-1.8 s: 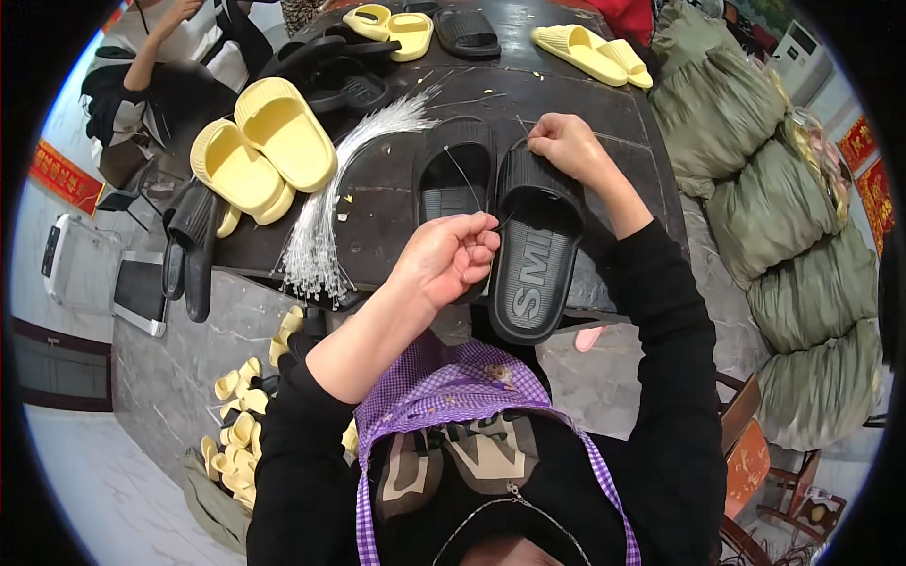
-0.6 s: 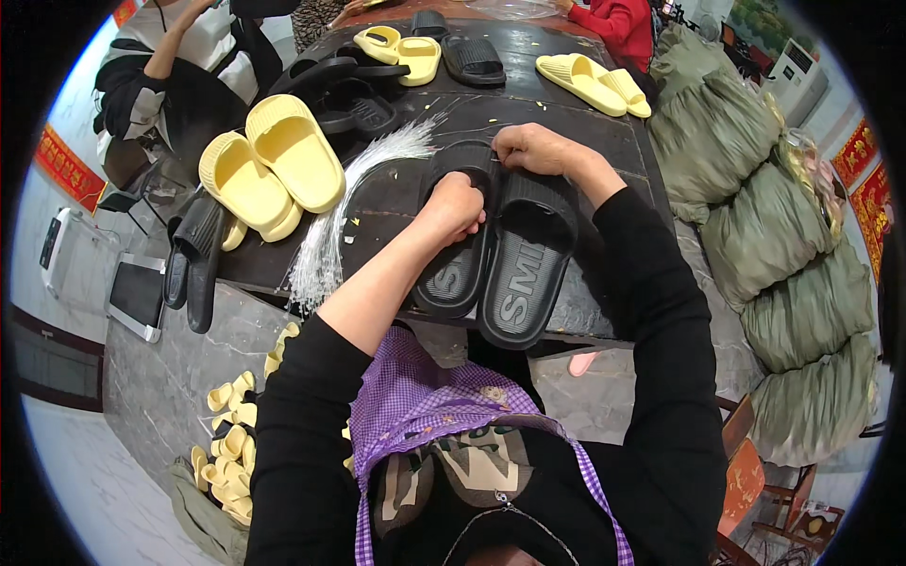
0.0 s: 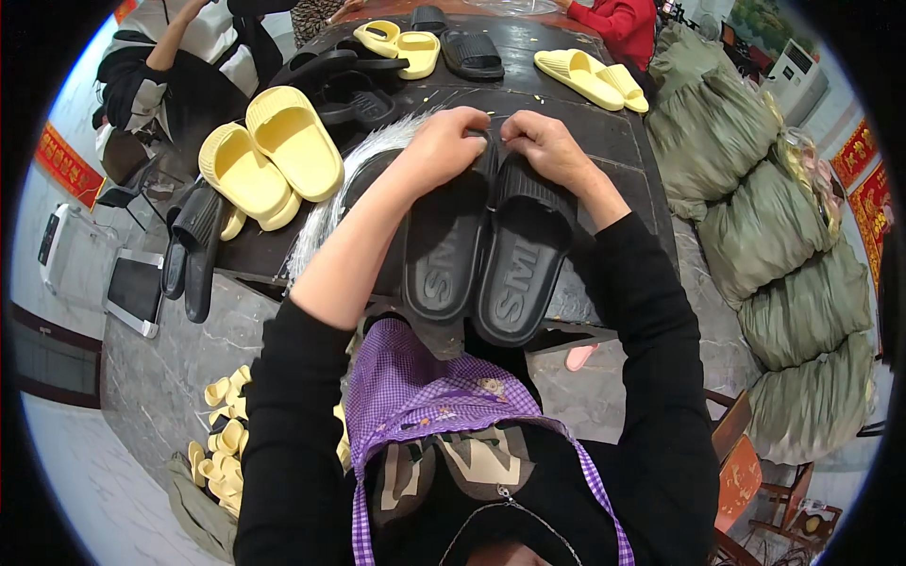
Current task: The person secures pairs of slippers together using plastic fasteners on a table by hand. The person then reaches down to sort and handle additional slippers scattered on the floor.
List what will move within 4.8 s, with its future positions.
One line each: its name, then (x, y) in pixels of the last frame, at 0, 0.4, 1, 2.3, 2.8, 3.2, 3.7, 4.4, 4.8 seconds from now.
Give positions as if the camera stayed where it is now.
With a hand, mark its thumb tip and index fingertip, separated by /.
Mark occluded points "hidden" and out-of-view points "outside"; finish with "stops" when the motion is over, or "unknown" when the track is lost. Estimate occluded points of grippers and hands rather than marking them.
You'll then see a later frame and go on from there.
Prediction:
black slide slipper: (446, 233) (445, 257) (446, 257) (444, 254) (443, 257) (444, 260) (447, 256) (445, 218) (433, 208)
black slide slipper: (525, 248) (526, 270) (528, 270) (528, 273) (526, 274) (526, 273) (525, 267) (537, 268) (529, 241)
thin plastic fastener: (493, 141) (497, 162) (501, 162) (501, 159) (502, 163) (505, 166) (499, 165) hidden hidden
left hand: (479, 137)/(479, 126) (494, 167)/(495, 165) (497, 157)/(499, 160) (495, 157)/(500, 161) (497, 158)/(500, 161) (500, 161)/(502, 162) (483, 152)/(482, 148) (519, 242)/(513, 189) (494, 196)/(491, 168)
right hand: (510, 146)/(509, 140) (506, 161)/(506, 156) (513, 160)/(509, 162) (514, 163)/(509, 162) (514, 161)/(511, 163) (515, 160)/(512, 160) (528, 153)/(527, 153) (550, 153)/(549, 157) (563, 139)/(556, 142)

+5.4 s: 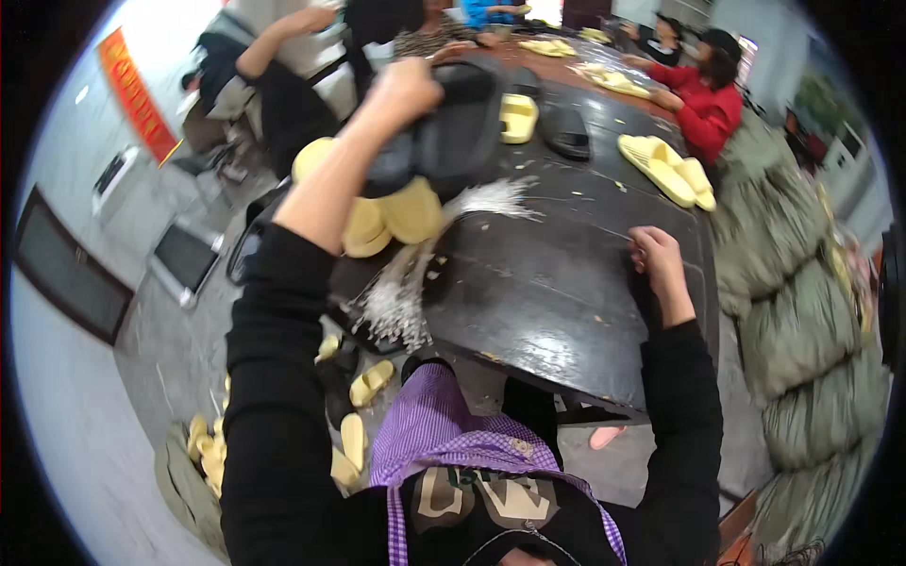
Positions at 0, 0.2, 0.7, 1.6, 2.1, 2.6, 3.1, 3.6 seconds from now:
black slide slipper: (394, 153) (360, 134) (358, 131) hidden hidden (350, 122) stops
black slide slipper: (460, 125) (406, 97) (428, 118) stops
left hand: (427, 85)/(420, 85) (360, 79)/(352, 75) (378, 81)/(365, 72) unknown
right hand: (636, 233)/(633, 237) (622, 228)/(618, 233) (619, 231)/(614, 235) (622, 235)/(619, 241) (621, 241)/(617, 246) (620, 239)/(616, 243) (610, 222)/(607, 224) (536, 144)/(536, 118)

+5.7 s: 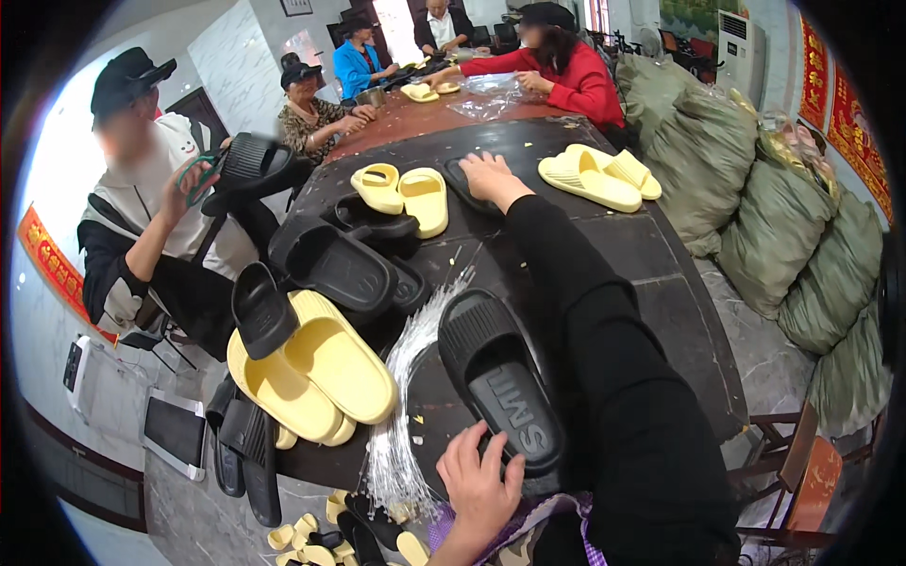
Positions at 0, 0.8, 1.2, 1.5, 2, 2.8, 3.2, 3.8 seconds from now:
black slide slipper: (500, 379) (503, 384) (508, 393) (511, 391) (498, 384) (484, 386) (479, 395) (486, 394)
black slide slipper: (471, 185) (542, 242) (581, 303) (601, 307) (572, 288) (580, 312) (590, 314) (599, 316)
left hand: (518, 453)/(501, 433) (511, 449)/(496, 432) (509, 450)/(496, 433) (508, 445)/(493, 428) (458, 356)/(436, 335) (472, 377)/(501, 354) (492, 378)/(523, 360) (506, 363)/(526, 359)
right hand: (477, 177)/(467, 166) (524, 206)/(520, 194) (593, 273)/(587, 257) (598, 333)/(606, 299) (590, 304)/(602, 302) (632, 266)/(603, 279) (647, 269)/(616, 280) (656, 271)/(625, 283)

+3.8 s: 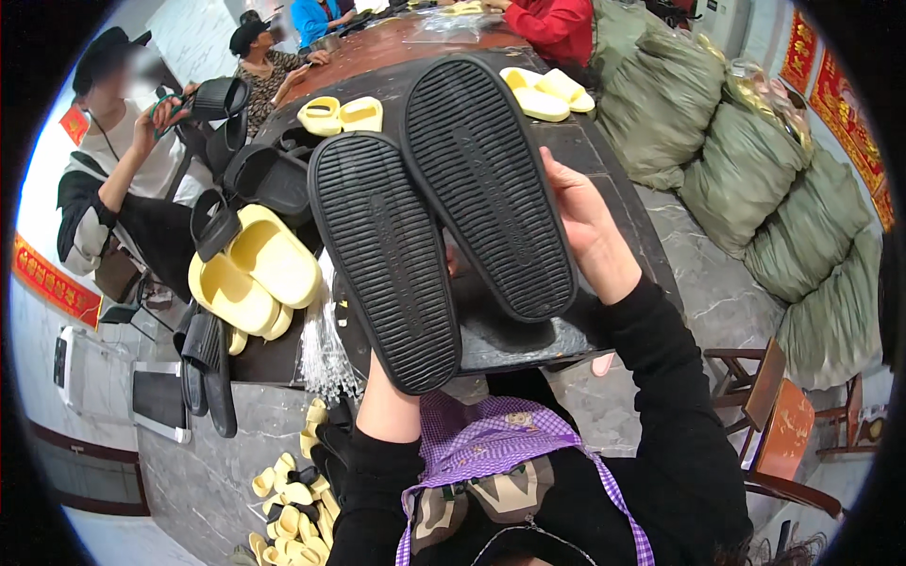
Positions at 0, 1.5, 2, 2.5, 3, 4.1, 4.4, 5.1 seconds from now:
black slide slipper: (385, 262) (447, 257) stops
black slide slipper: (488, 188) (529, 233) (511, 248) (517, 262) stops
yellow slide slipper: (276, 256) (276, 256) (276, 256) (250, 243) (251, 248) (245, 239) (252, 243) (258, 258)
yellow slide slipper: (232, 291) (232, 291) (232, 291) (223, 302) (224, 299) (223, 296) (218, 294) (210, 295)
left hand: (403, 233)/(422, 230) (412, 224)/(393, 207) (342, 270)/(326, 243) (295, 288)/(290, 262) (331, 253)/(327, 250) (275, 245)/(272, 237) (255, 254)/(245, 232) (216, 199)/(212, 175)
right hand: (545, 147)/(509, 156) (528, 174)/(519, 178) (510, 207)/(508, 209) (515, 204)/(514, 205) (519, 191)/(521, 191) (527, 174)/(523, 176) (533, 174)/(535, 158) (497, 203)/(494, 179)

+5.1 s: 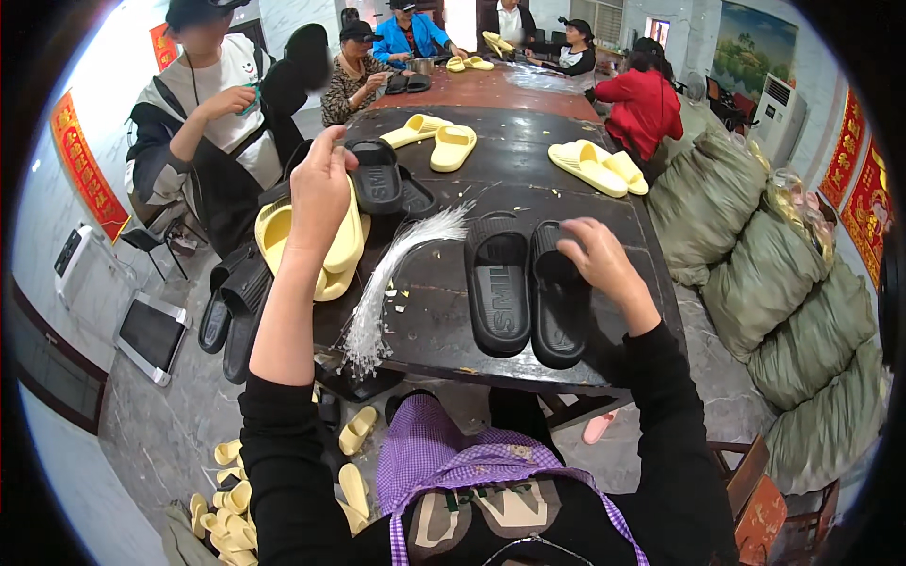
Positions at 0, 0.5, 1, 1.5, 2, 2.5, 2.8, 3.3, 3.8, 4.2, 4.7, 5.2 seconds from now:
thin plastic fastener: hidden hidden (477, 254) (490, 253) (544, 265) (509, 377) (540, 362) (579, 304) (595, 308) (579, 314) (538, 279) (516, 279)
left hand: (343, 154)/(345, 133) (465, 267)/(460, 260) (394, 306)/(393, 303) (403, 269)/(407, 257) (529, 278)/(532, 282) (527, 319)/(529, 326) (540, 308)/(543, 314) (557, 269)/(558, 270) (562, 269)/(563, 265) (559, 273)/(562, 270) (525, 263)/(532, 265) (505, 294)/(510, 297)
right hand: (562, 245)/(563, 226) (478, 240)/(462, 246) (549, 208)/(533, 231) (579, 201)/(563, 219) (578, 220)/(567, 235) (604, 214)/(592, 220) (611, 216)/(600, 220) (590, 214)/(583, 218) (540, 220)/(541, 219) (539, 222)/(538, 217) (545, 221)/(546, 218) (539, 233)/(541, 228)

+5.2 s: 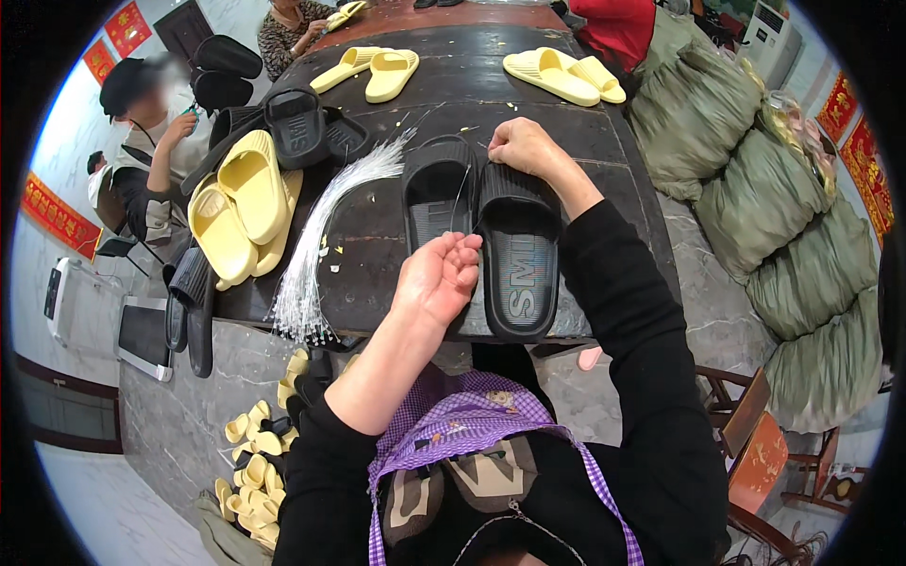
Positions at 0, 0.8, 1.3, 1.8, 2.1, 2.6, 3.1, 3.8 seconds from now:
black slide slipper: (439, 205) (439, 205) (439, 205) (439, 205) (439, 205) (432, 273) (437, 289) (438, 290)
black slide slipper: (518, 248) (518, 248) (518, 248) (518, 248) (518, 248) (508, 272) (514, 283) (513, 285)
thin plastic fastener: (467, 212) (469, 208) (468, 188) (466, 198) (465, 192) (429, 152) (459, 174) (459, 173)
left hand: (453, 234)/(459, 236) (449, 189)/(452, 191) (451, 182)/(452, 183) (451, 186)/(449, 184) (451, 188)/(450, 189) (423, 155)/(429, 144) (453, 181)/(455, 179) (454, 174)/(456, 170)
right hand: (493, 155)/(495, 149) (491, 151)/(492, 148) (474, 149)/(464, 143) (474, 158)/(468, 155) (472, 150)/(468, 147) (446, 167)/(437, 164) (467, 174)/(466, 170) (467, 177)/(467, 175)

